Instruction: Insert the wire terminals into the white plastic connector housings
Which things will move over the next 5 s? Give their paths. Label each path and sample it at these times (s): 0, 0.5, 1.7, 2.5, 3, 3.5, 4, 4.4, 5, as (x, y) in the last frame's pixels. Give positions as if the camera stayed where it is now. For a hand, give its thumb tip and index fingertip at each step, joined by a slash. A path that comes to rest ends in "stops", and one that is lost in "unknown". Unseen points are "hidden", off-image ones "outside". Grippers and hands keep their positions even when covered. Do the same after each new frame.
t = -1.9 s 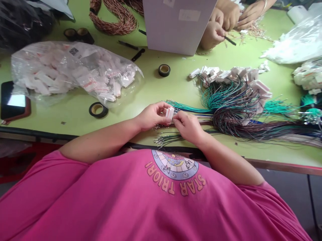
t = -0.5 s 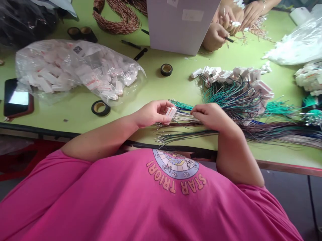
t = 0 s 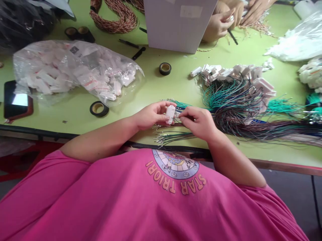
white plastic connector housing: (171, 114) (170, 113) (170, 114) (168, 113) (168, 114) (180, 109) (178, 108) (178, 110) (176, 115)
thin wire with metal terminal: hidden hidden hidden hidden (190, 109) (189, 109) (186, 110) (184, 113) hidden
left hand: (173, 120)/(175, 107) (173, 119)/(174, 106) (173, 122)/(174, 109) (171, 119)/(173, 107) (173, 118)/(173, 107) (185, 113)/(185, 102) (180, 113)/(182, 103) (181, 116)/(183, 106) (178, 121)/(181, 113)
right hand: (181, 119)/(177, 121) (181, 117)/(179, 120) (177, 119)/(177, 124) (188, 118)/(187, 120) (192, 113)/(189, 113) (193, 108)/(188, 107) (191, 111)/(188, 114) (186, 114)/(186, 117) (192, 107)/(188, 110)

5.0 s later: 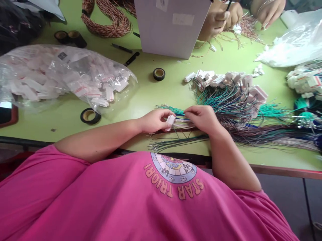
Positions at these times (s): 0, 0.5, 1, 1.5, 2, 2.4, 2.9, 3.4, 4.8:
thin wire with metal terminal: hidden (183, 117) (180, 117) (180, 118) (177, 119) (178, 118) (177, 118) (177, 120) hidden
left hand: (172, 128)/(175, 119) (170, 130)/(175, 124) (175, 121)/(178, 111) (174, 121)/(176, 111) (175, 123)/(176, 113) (176, 123)/(176, 112) (177, 125)/(177, 114) (176, 124)/(177, 114) (173, 126)/(175, 117)
right hand: (186, 114)/(183, 116) (187, 118)/(184, 119) (183, 118)/(181, 121) (184, 117)/(182, 121) (178, 119)/(177, 123) (180, 118)/(179, 123) (179, 119)/(179, 124) (177, 120)/(177, 125) (188, 109)/(185, 111)

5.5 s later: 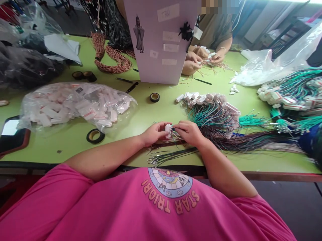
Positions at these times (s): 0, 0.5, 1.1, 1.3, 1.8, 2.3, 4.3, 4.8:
white plastic connector housing: (168, 131) (168, 130) (169, 131) (168, 131) (168, 131) hidden (238, 118) (238, 118)
clear labeled bag of connectors: (105, 106) (105, 106) (105, 106) (105, 106) (105, 106) (105, 106) (117, 106) (117, 99)
left hand: (172, 135)/(172, 126) (171, 134)/(172, 125) (172, 135)/(173, 127) (172, 136)/(172, 128) (173, 136)/(171, 128) (171, 139)/(173, 131) (128, 117)/(125, 108) (136, 116)/(130, 102)
right hand: (174, 128)/(171, 130) (175, 130)/(176, 135) stops

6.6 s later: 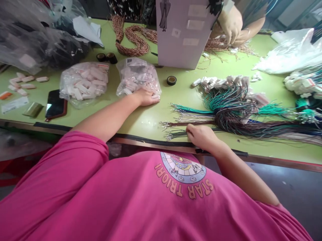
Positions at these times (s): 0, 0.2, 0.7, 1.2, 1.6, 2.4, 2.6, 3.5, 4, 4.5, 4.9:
white plastic connector housing: hidden hidden hidden hidden (164, 99) (179, 116) (180, 117) (178, 122) stops
handful of white connector housings: (152, 98) (154, 102) (155, 114) (146, 108) stops
thin wire with metal terminal: hidden hidden hidden (180, 125) (182, 123) (187, 121) (186, 122) hidden hidden hidden hidden
left hand: (160, 102)/(154, 96) (160, 104)/(155, 96) (157, 113)/(160, 107) unknown
right hand: (189, 132)/(189, 134) (193, 134)/(193, 135) (184, 135)/(179, 136) (185, 127)/(183, 128) (186, 123)/(185, 126) (189, 121)/(189, 125) (189, 121)/(189, 126) (190, 119)/(187, 122) (189, 122)/(187, 125) (190, 123)/(186, 124) (201, 113)/(197, 111)

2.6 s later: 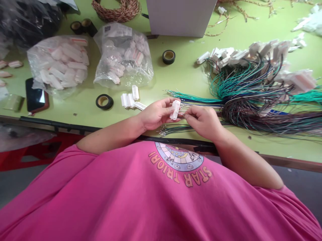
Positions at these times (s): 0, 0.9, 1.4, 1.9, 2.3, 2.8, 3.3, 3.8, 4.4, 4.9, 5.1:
white plastic connector housing: (175, 110) (173, 116) (173, 116) (174, 117) (173, 116) (176, 112) (177, 114) (173, 114) (173, 115) (177, 105) (181, 104)
thin wire with metal terminal: hidden hidden hidden hidden (201, 98) (185, 115) (182, 118) hidden hidden hidden hidden
left hand: (179, 108)/(179, 102) (176, 125)/(176, 111) (176, 126)/(176, 111) (176, 127)/(177, 113) (177, 124)/(178, 109) (179, 117)/(180, 104) (181, 122)/(182, 107) (175, 122)/(179, 110) (174, 121)/(179, 111) (179, 113)/(184, 102) (183, 112)/(187, 101)
right hand: (187, 115)/(186, 121) (188, 112)/(186, 115) (188, 114)/(185, 118) (189, 116)/(185, 117) (204, 105)/(198, 101) (190, 115)/(185, 117) (184, 117)/(183, 122) (192, 109)/(191, 112) (194, 109)/(191, 112) (202, 111)/(198, 114) (210, 103)/(204, 104)

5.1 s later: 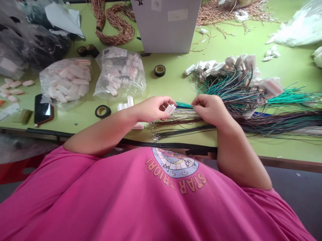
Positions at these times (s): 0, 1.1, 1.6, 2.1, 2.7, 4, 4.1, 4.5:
white plastic connector housing: (170, 110) (172, 111) (167, 115) (168, 116) (171, 111) (170, 117) (170, 117) (171, 115)
thin wire with metal terminal: (190, 105) (180, 112) hidden hidden hidden hidden hidden hidden
right hand: (196, 109)/(191, 110) (183, 114)/(185, 120) (188, 107)/(186, 111) (192, 110)/(188, 111) (185, 112)/(182, 116) (188, 103)/(186, 107) (190, 102)/(187, 106) (183, 108)/(180, 107)

